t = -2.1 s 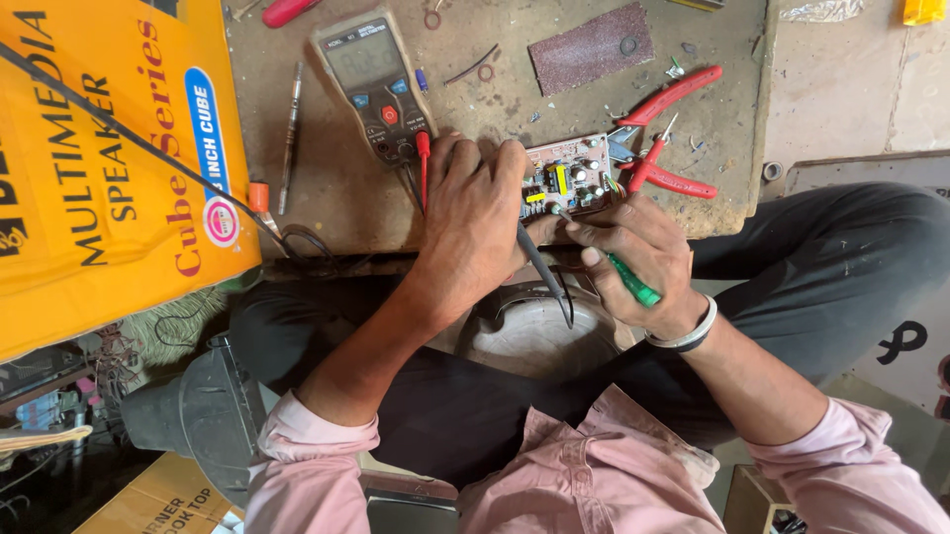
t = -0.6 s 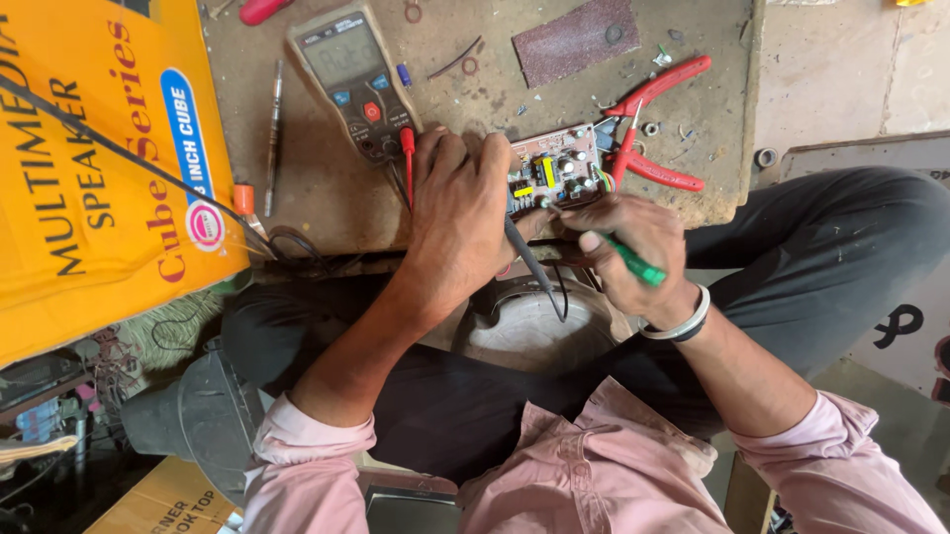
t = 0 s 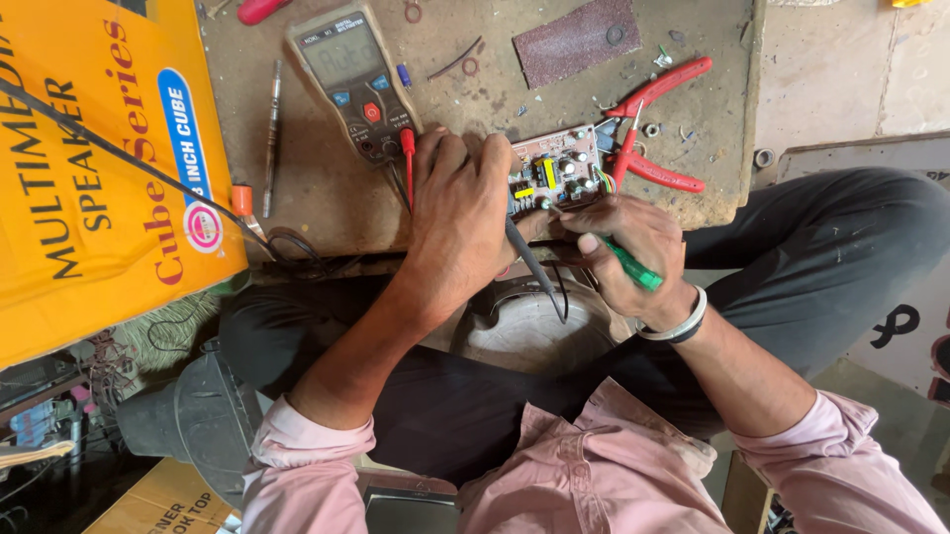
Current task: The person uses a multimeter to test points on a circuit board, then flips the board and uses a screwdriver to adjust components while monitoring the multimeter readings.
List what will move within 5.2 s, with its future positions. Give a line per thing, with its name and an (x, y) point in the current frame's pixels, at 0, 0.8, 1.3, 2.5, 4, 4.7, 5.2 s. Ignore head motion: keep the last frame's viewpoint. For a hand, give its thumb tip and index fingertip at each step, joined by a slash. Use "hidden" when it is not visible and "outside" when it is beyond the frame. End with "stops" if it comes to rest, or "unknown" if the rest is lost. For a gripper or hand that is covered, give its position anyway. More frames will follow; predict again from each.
green screwdriver: (619, 255) (602, 272) (614, 263) (612, 259) (618, 255) (628, 248) (597, 250)

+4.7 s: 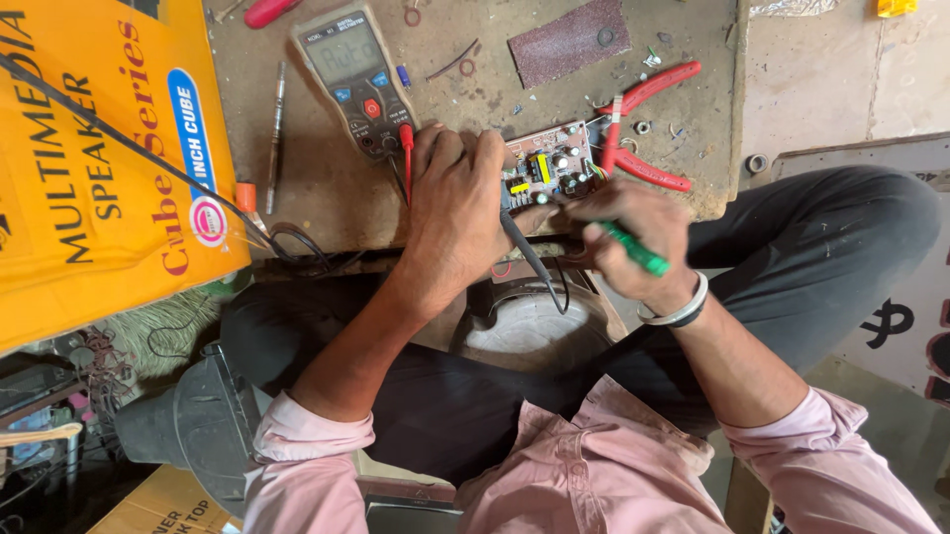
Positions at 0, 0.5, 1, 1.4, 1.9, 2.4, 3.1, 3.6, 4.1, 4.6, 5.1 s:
green screwdriver: (625, 242) (595, 244) (598, 249) (590, 253) stops
black multimeter probe: (525, 251) (533, 246) (545, 239) stops
left hand: (547, 214)/(505, 158) (541, 215)/(499, 163) (539, 203)/(499, 166) (533, 203)/(498, 164) (528, 201)/(495, 167) (544, 205)/(497, 171) (525, 201)/(497, 168) (541, 207)/(494, 169) (516, 192)/(497, 173) (537, 202)/(497, 170) (535, 208)/(498, 171)
right hand: (593, 219)/(588, 211) (566, 237)/(563, 221) (566, 232)/(557, 218) (552, 247)/(550, 215) (549, 246)/(550, 218) (557, 232)/(554, 217) stops

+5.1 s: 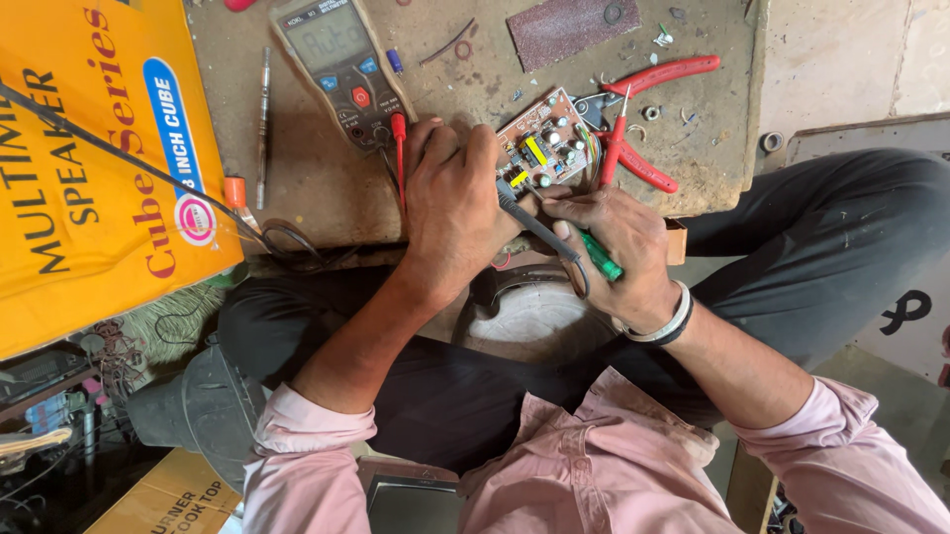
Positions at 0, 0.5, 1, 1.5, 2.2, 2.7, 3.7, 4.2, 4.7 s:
left hand: (533, 195)/(492, 157) (530, 193)/(494, 157) (538, 199)/(495, 159) (536, 201)/(494, 160) (521, 202)/(498, 154) (533, 202)/(502, 155) (525, 196)/(500, 155) (512, 187)/(496, 153) (514, 195)/(497, 154)

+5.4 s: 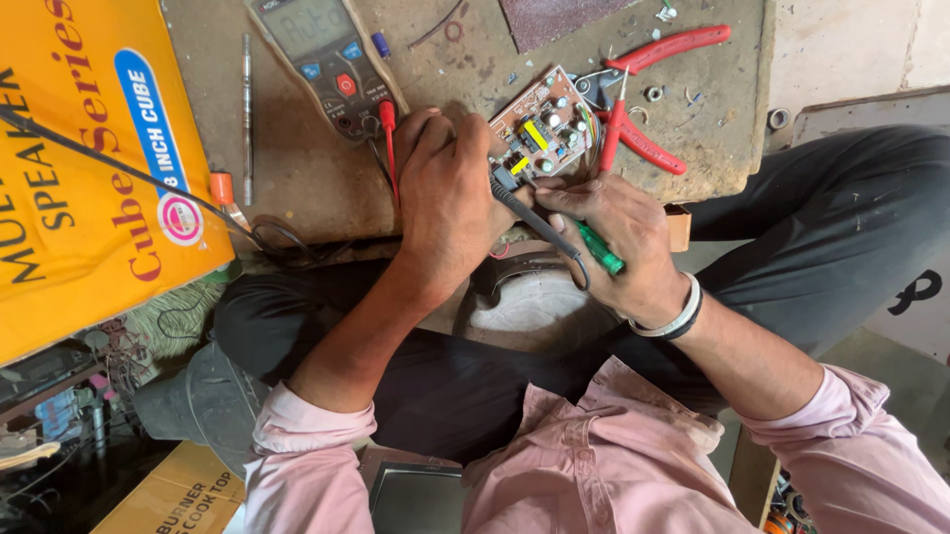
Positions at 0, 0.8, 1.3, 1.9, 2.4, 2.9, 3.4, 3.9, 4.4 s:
right hand: (552, 219)/(550, 199) (558, 218)/(551, 202) (570, 211)/(567, 197) (567, 210)/(563, 196) (563, 213)/(561, 195) (569, 214)/(563, 198) (567, 215)/(561, 199) (559, 213)/(559, 195) (566, 209)/(565, 197)

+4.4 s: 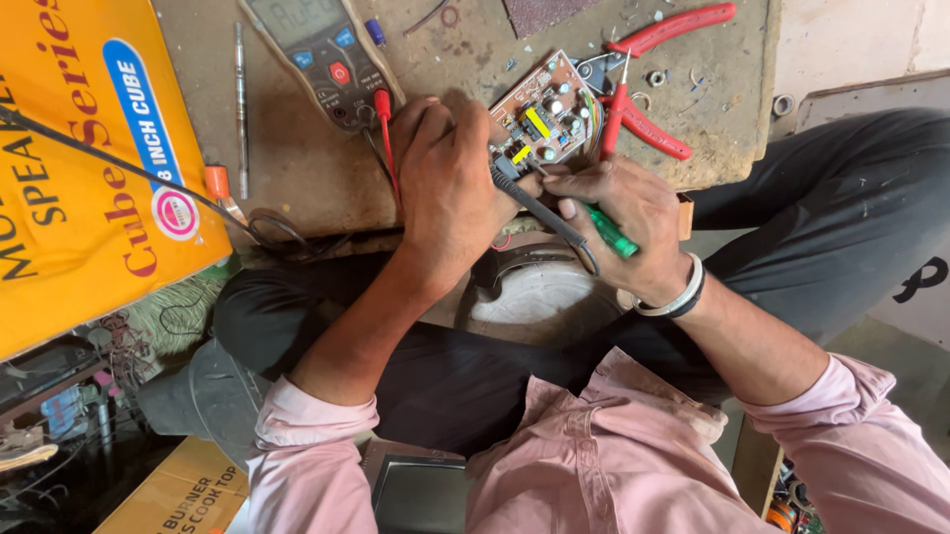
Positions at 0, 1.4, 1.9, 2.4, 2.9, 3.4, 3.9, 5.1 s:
black multimeter probe: (542, 214) (521, 238) (513, 248) (513, 247) (497, 233) (509, 247) stops
left hand: (523, 173)/(491, 127) (544, 181)/(495, 132) (551, 168)/(515, 123) (545, 170)/(506, 124) (541, 157)/(509, 128) (531, 170)/(501, 127) stops
right hand: (561, 198)/(560, 187) (570, 215)/(565, 191) (568, 209)/(567, 186) (566, 208)/(561, 183) (556, 218)/(542, 187) (554, 208)/(557, 175) stops

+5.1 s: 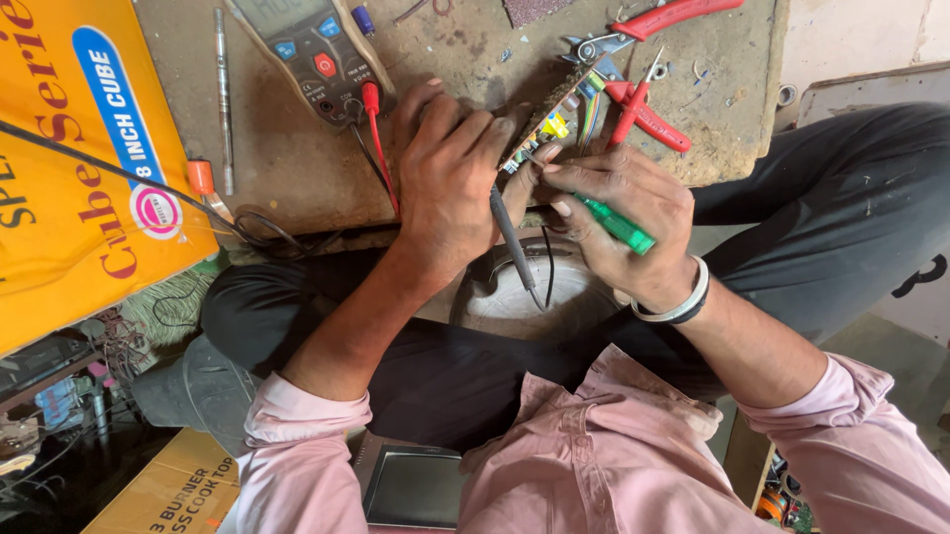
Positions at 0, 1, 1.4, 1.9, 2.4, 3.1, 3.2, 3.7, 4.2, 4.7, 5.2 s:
black multimeter probe: (512, 243) (501, 232) (499, 234) (509, 244) (494, 231) (509, 241) (508, 239) (511, 243) (522, 249) stops
right hand: (556, 200)/(558, 170) (572, 195)/(574, 165) (579, 187)/(577, 169) (575, 194)/(568, 170) (562, 202)/(559, 169) (569, 193)/(563, 162) (568, 191)/(561, 162) (571, 189)/(568, 169) (568, 195)/(563, 170) (564, 202)/(559, 169) (560, 197)/(557, 167)

